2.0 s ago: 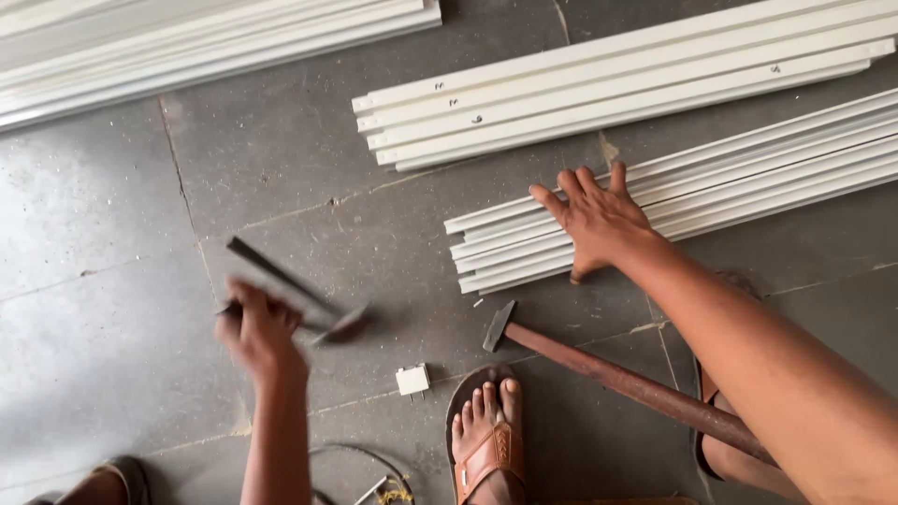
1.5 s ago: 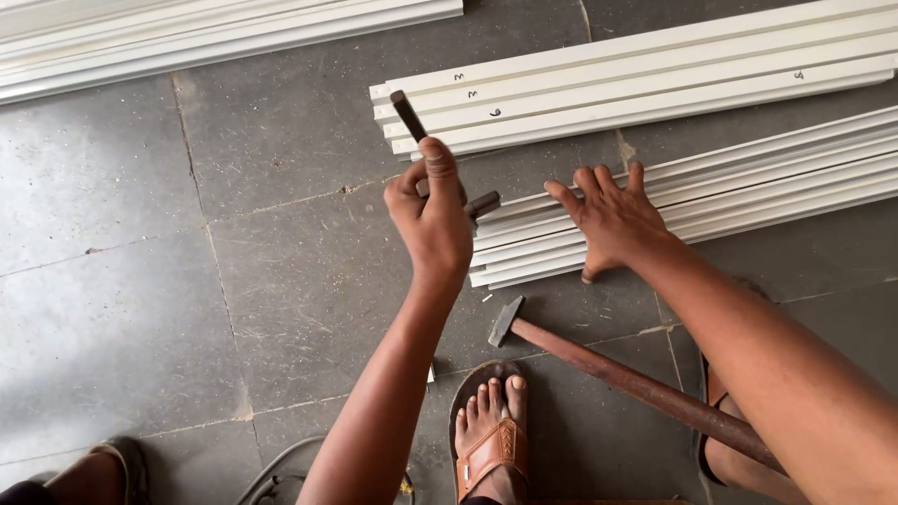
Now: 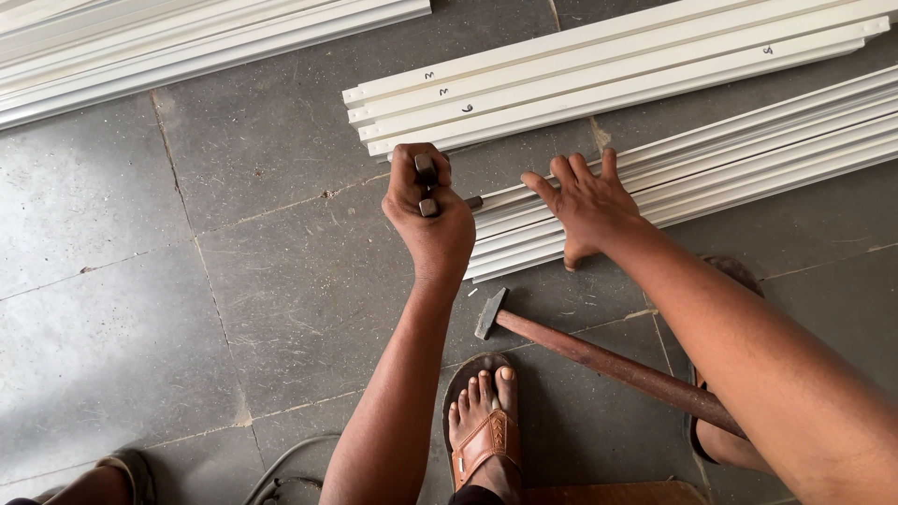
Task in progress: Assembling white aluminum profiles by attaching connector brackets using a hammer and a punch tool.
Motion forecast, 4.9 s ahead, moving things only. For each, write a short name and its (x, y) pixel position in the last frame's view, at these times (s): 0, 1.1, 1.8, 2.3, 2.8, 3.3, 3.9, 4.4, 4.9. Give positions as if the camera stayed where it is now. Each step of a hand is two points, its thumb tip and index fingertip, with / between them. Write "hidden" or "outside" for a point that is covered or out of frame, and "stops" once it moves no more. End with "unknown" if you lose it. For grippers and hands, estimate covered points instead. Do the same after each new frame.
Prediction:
dark metal two-handled punch tool: (432, 194) (437, 207) (441, 224) (442, 213) (449, 224) (446, 222) (442, 231) (463, 276) (455, 263)
left hand: (429, 205)/(437, 175) (445, 220)/(487, 205) (436, 233)/(424, 219) (442, 225)/(476, 180) (444, 246)/(421, 148) (441, 238)/(429, 155) (449, 241)/(470, 188) (451, 249)/(470, 191) (449, 267)/(465, 231)

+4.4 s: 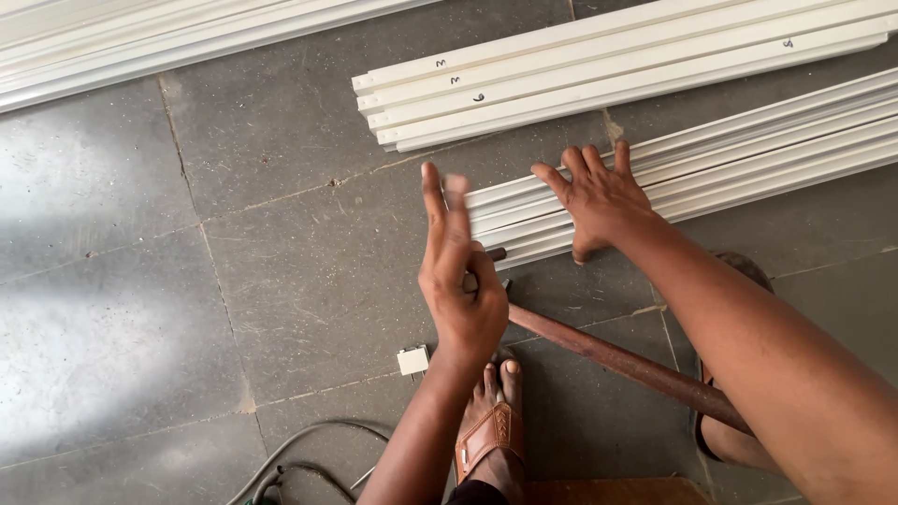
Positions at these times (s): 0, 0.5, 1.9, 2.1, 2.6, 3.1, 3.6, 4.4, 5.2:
dark metal two-handled punch tool: (471, 267) (463, 254) (215, 385) stops
bundle of white aluminum profiles: (716, 164) (716, 164) (716, 164) (717, 175) (746, 170) (794, 157) (745, 231) outside (644, 190)
left hand: (459, 239)/(481, 179) (456, 258)/(474, 221) (468, 298)/(429, 243) (474, 296)/(429, 243) (574, 262)/(555, 156) (543, 261)/(582, 160) (518, 336)/(489, 246) (633, 190)/(610, 31) (216, 295)/(237, 277)
right hand: (585, 269)/(535, 167) (586, 268)/(534, 169) (573, 265)/(528, 172) (567, 258)/(524, 167) (616, 261)/(685, 211) (709, 238)/(679, 242) (897, 230)/(826, 145) outside (660, 246)/(593, 162)

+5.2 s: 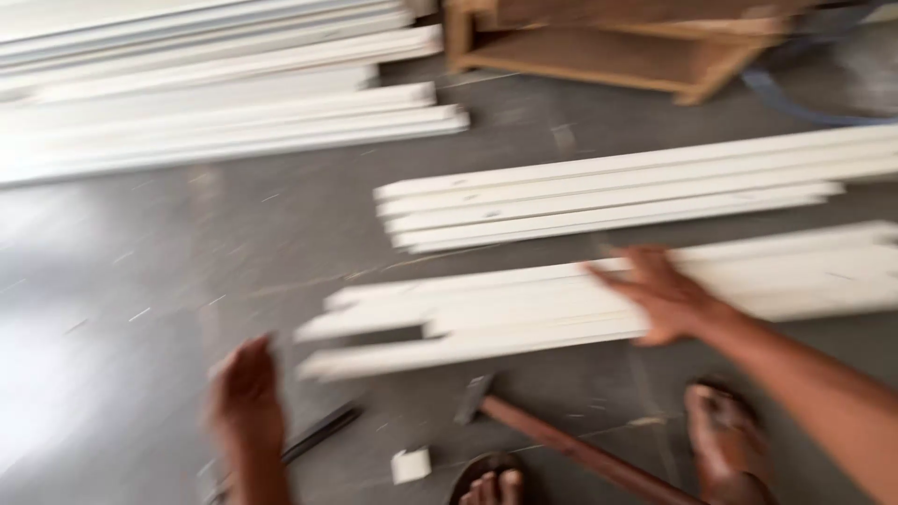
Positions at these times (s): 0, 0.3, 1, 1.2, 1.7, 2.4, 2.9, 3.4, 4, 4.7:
dark metal two-handled punch tool: (295, 447) (295, 447) (295, 447) (295, 447) (295, 447) (295, 447) (277, 451) (422, 334) (456, 293) (284, 454)
bundle of white aluminum profiles: (631, 297) (627, 301) (657, 298) (669, 294) (666, 299) (651, 296) (656, 284) stops
wooden-handled hammer: (589, 456) (589, 456) (589, 456) (589, 456) (589, 456) (589, 456) (589, 456) (597, 435) stops
small white connector bracket: (411, 464) (411, 464) (411, 464) (411, 464) (411, 464) (411, 464) (411, 464) (411, 464) (411, 464) (433, 445)
left hand: (222, 366)/(243, 349) (315, 308)/(318, 292) (446, 325)/(445, 295) (459, 321)/(461, 293) (420, 305)/(434, 286) (471, 303)/(459, 281) (340, 416)/(324, 395) (396, 321)/(424, 345) (461, 285)/(483, 307) (431, 452)/(404, 423)
right hand: (643, 346)/(583, 267) (651, 351)/(597, 267) (633, 366)/(599, 255) (631, 366)/(589, 256) (620, 365)/(583, 254) (627, 354)/(578, 258) (595, 344)/(589, 263) (540, 423)/(542, 382) stops

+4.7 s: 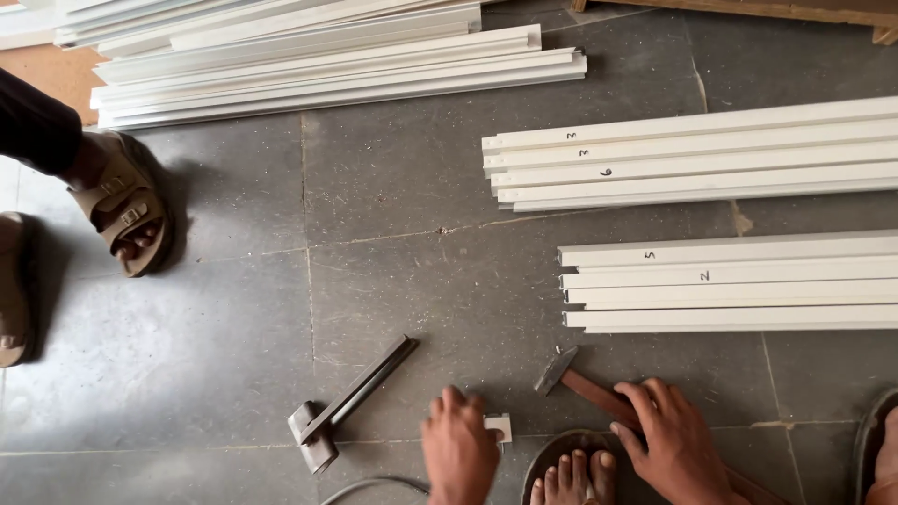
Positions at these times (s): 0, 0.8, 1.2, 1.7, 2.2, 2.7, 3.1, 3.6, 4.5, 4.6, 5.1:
bundle of white aluminum profiles: (758, 283) (758, 283) (821, 297) (809, 303) (835, 294) (808, 257) stops
wooden-handled hammer: (673, 445) (664, 450) (662, 446) (644, 440) (644, 440) (643, 416) (628, 391) (636, 393) (655, 398) (681, 385) (664, 345)
small white connector bracket: (495, 429) (584, 326) (587, 334) (581, 369) (618, 372) (593, 343) (564, 329) (566, 327) (560, 320) stops
left hand: (495, 436)/(469, 402) (583, 332)/(585, 309) (582, 336)/(589, 319) (562, 371)/(569, 349) (590, 354)/(604, 332) (569, 331)/(575, 307) (559, 323)/(567, 300) (557, 319)/(571, 300) (547, 317)/(556, 293) stops
right hand: (614, 426)/(619, 384) (603, 425)/(610, 391) (607, 427)/(613, 390) (663, 364)/(668, 325) (680, 356)/(691, 342) (595, 437)/(616, 395) (595, 432)/(603, 393) (599, 434)/(606, 398) (629, 444)/(622, 423) (668, 441)/(649, 417) (654, 400)/(657, 340)

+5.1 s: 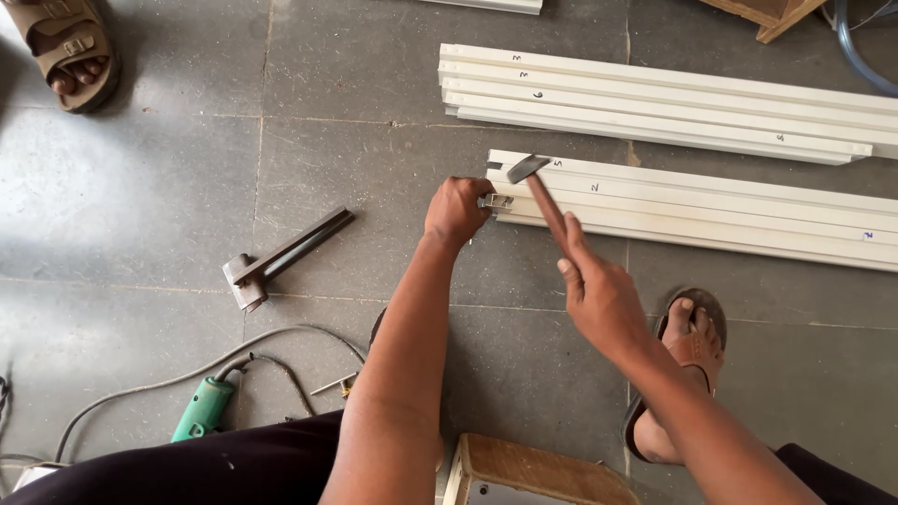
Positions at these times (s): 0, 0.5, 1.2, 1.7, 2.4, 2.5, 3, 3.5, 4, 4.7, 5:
wooden-handled hammer: (575, 260) (576, 260) (577, 281) (570, 285) (571, 283) (571, 284) (571, 285) (571, 283) (561, 261) (578, 276) (572, 274)
small white connector bracket: (495, 202) (497, 202) (501, 197) (497, 179) (500, 188) (498, 188) (499, 190) (499, 190) (498, 189) (497, 190) (491, 181)
left hand: (483, 209)/(495, 189) (485, 211)/(494, 192) (502, 209)/(494, 187) (495, 183)/(492, 166) (488, 198)/(499, 176) (486, 196)/(499, 176) (489, 198)/(499, 177) (491, 199)/(499, 178) (491, 197)/(499, 176) (486, 198)/(493, 177) (490, 194)/(488, 174)
right hand: (559, 262)/(571, 214) (560, 269)/(574, 212) (567, 283)/(577, 234) (563, 286)/(571, 238) (562, 288)/(572, 240) (562, 287)/(572, 239) (562, 289)/(573, 241) (564, 288)/(574, 238) (555, 260)/(563, 209) (564, 258)/(576, 209) (565, 266)/(574, 215)

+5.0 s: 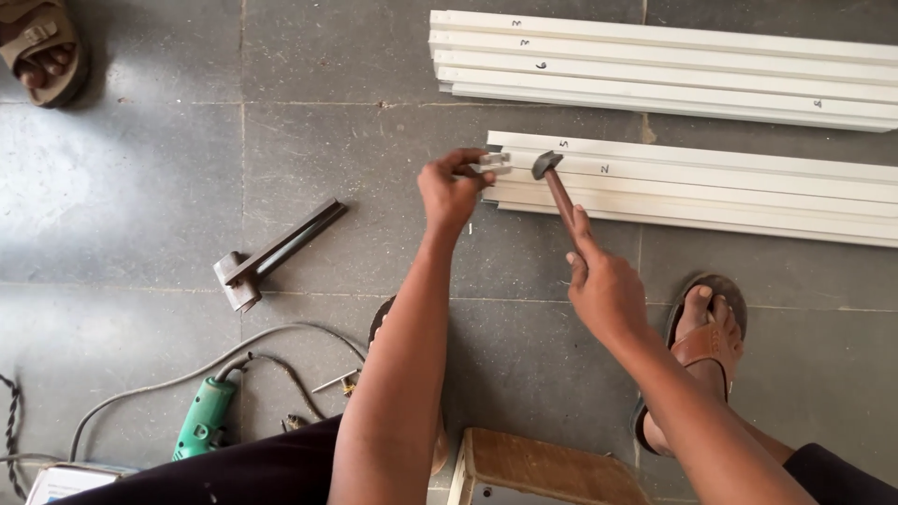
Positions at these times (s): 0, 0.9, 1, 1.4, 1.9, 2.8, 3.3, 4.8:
wooden-handled hammer: (585, 255) (585, 254) (585, 255) (584, 256) (583, 255) (566, 223) (579, 250) (577, 278)
small white connector bracket: (492, 164) (501, 157) (503, 157) (501, 158) (501, 157) (502, 156) (498, 160) (495, 128)
left hand: (493, 178)/(489, 155) (496, 165)/(496, 144) (492, 167)/(495, 144) (487, 167)/(496, 147) (490, 168)/(496, 148) (491, 168)/(493, 150) (495, 170)/(494, 149) (498, 139)/(492, 114)
right hand: (573, 259)/(584, 203) (571, 259)/(582, 206) (570, 260)/(582, 206) (568, 260)/(582, 206) (569, 259)/(583, 206) (549, 227)/(569, 174) (566, 251)/(579, 198) (555, 270)/(570, 217)

